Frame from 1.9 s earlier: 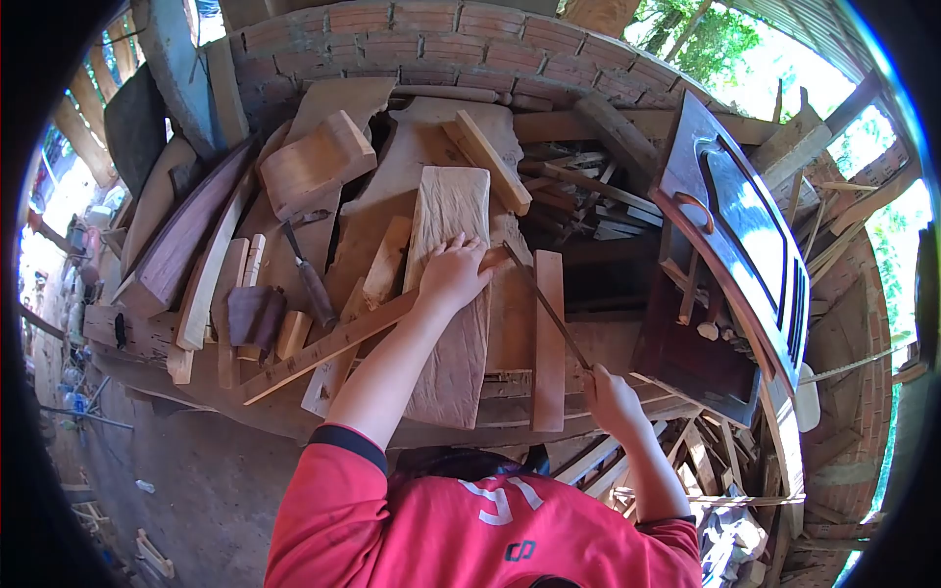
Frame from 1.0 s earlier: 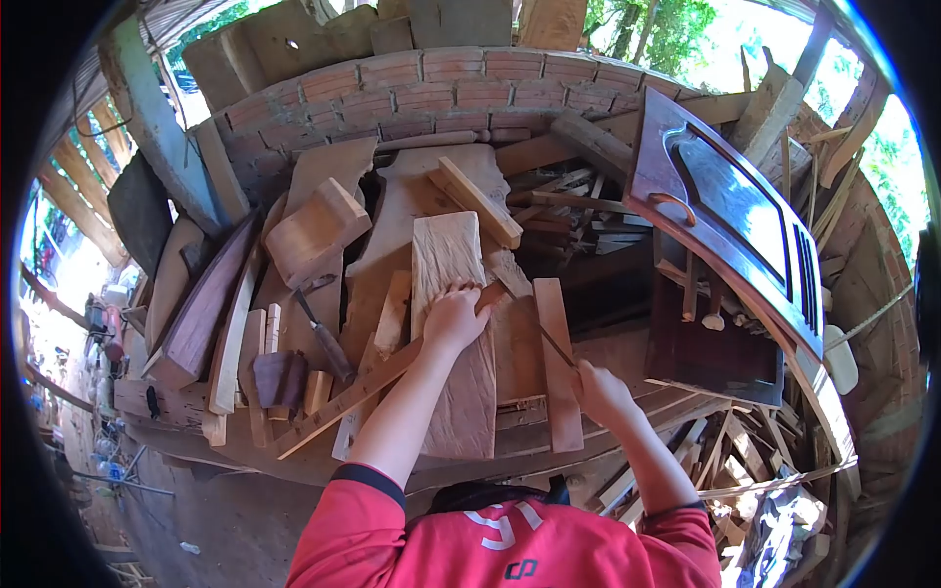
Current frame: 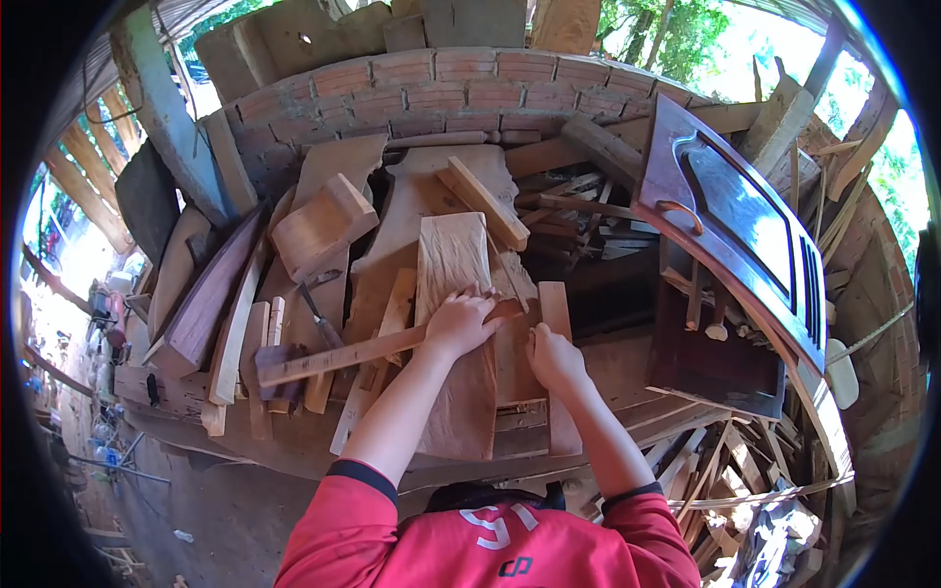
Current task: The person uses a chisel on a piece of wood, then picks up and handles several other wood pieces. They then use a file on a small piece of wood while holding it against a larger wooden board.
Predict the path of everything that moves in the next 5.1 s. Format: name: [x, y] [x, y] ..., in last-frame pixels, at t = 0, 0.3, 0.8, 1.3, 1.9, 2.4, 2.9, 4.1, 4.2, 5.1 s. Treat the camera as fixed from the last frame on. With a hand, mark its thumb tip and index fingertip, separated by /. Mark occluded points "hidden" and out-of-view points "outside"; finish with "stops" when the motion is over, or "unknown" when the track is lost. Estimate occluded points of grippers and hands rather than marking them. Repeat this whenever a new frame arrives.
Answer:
long metal file: [513, 287] [498, 267] [534, 321] [525, 310] [512, 288] [501, 271] [500, 270] [493, 265] stops
right hand: [532, 335]/[540, 340] [528, 319]/[534, 326] [558, 366]/[564, 371] [556, 351]/[564, 357] [528, 318]/[536, 325] [524, 313]/[531, 324] [525, 316]/[532, 323] [521, 304]/[526, 316] [525, 310]/[533, 314] [529, 310]/[534, 323]

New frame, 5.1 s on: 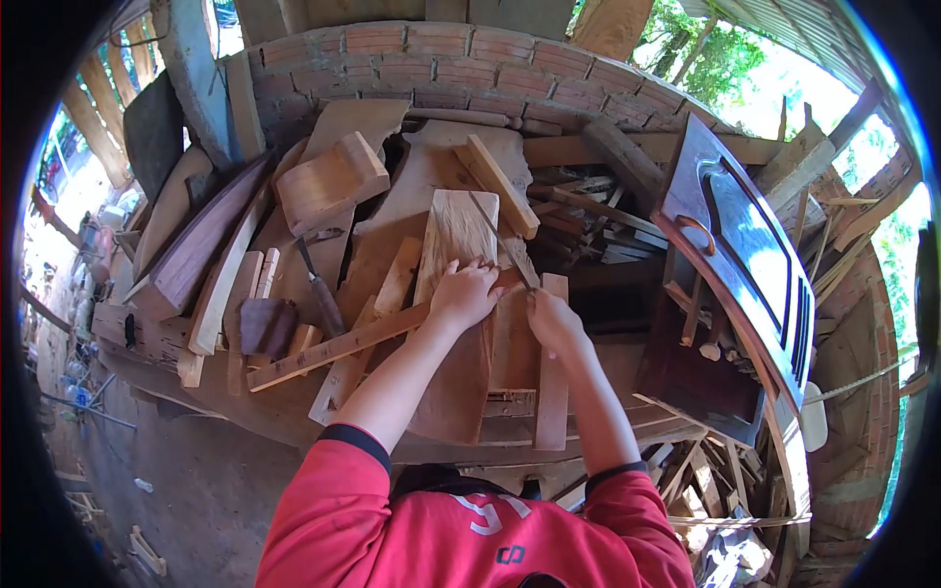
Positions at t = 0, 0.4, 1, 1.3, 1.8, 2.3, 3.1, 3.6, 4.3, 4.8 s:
long metal file: [504, 247] [537, 310] [521, 272] [502, 242] [546, 326] [510, 249] [516, 262] [551, 333] [542, 316] [501, 238]
right hand: [535, 298]/[537, 312] [562, 363]/[566, 366] [550, 328]/[554, 332] [527, 287]/[527, 294] [572, 385]/[577, 389] [537, 300]/[538, 312] [548, 315]/[548, 321] [579, 395]/[581, 401] [568, 380]/[571, 382] [529, 287]/[530, 299]

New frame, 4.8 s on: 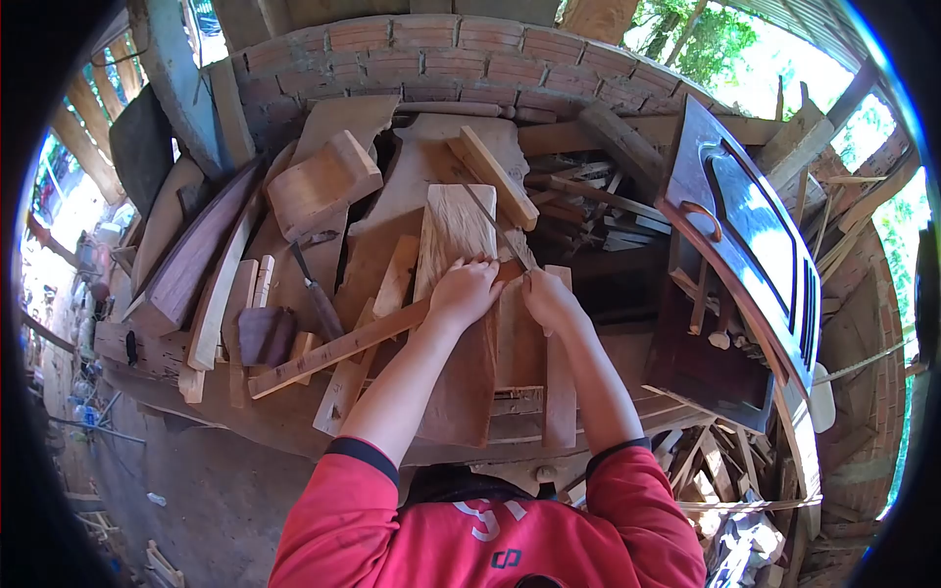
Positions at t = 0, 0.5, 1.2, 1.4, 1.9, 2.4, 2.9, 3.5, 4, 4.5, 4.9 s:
long metal file: [500, 232] [545, 303] [558, 323] [520, 260] [556, 319] [505, 236] [553, 322] [508, 235] [552, 324] [512, 233] [548, 312]
right hand: [531, 282]/[532, 293] [578, 362]/[582, 366] [591, 387]/[592, 390] [555, 318]/[557, 326] [586, 383]/[586, 389] [532, 281]/[535, 294] [586, 387]/[589, 395] [532, 280]/[531, 294] [576, 389]/[580, 397] [532, 278]/[531, 290] [569, 369]/[572, 375]

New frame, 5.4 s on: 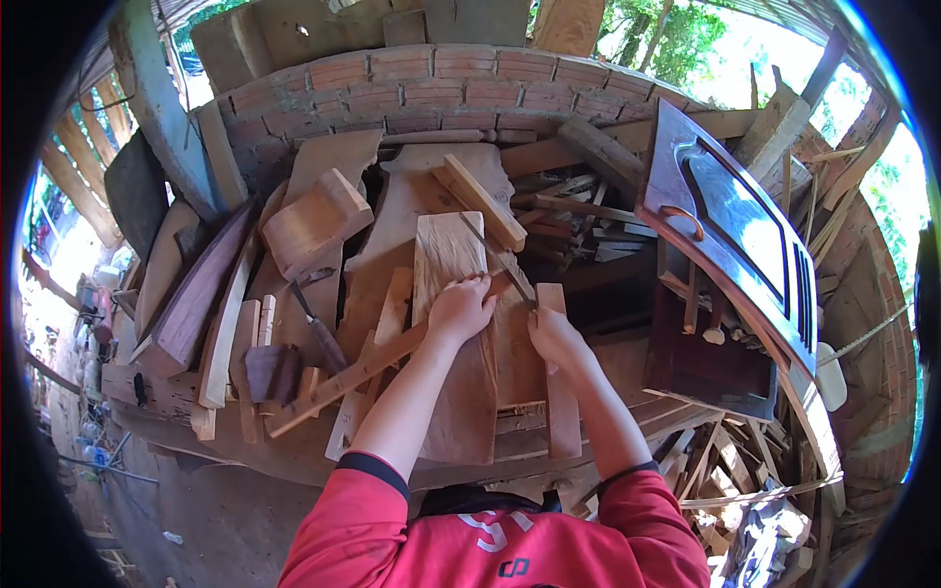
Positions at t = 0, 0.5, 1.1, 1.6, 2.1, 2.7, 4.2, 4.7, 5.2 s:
long narrow wooden strip: [382, 357] [383, 347] [352, 384] [380, 364] stops
long metal file: [501, 266] [511, 271] [504, 279] [495, 263] [539, 338] [501, 279] [500, 277] [550, 348] [487, 258]
right hand: [532, 315]/[536, 331] [537, 318]/[539, 333] [535, 331]/[539, 342] [521, 310]/[525, 324] [572, 395]/[577, 404] [535, 332]/[537, 337] [537, 331]/[542, 344] [581, 408]/[586, 416] [518, 303]/[522, 316]

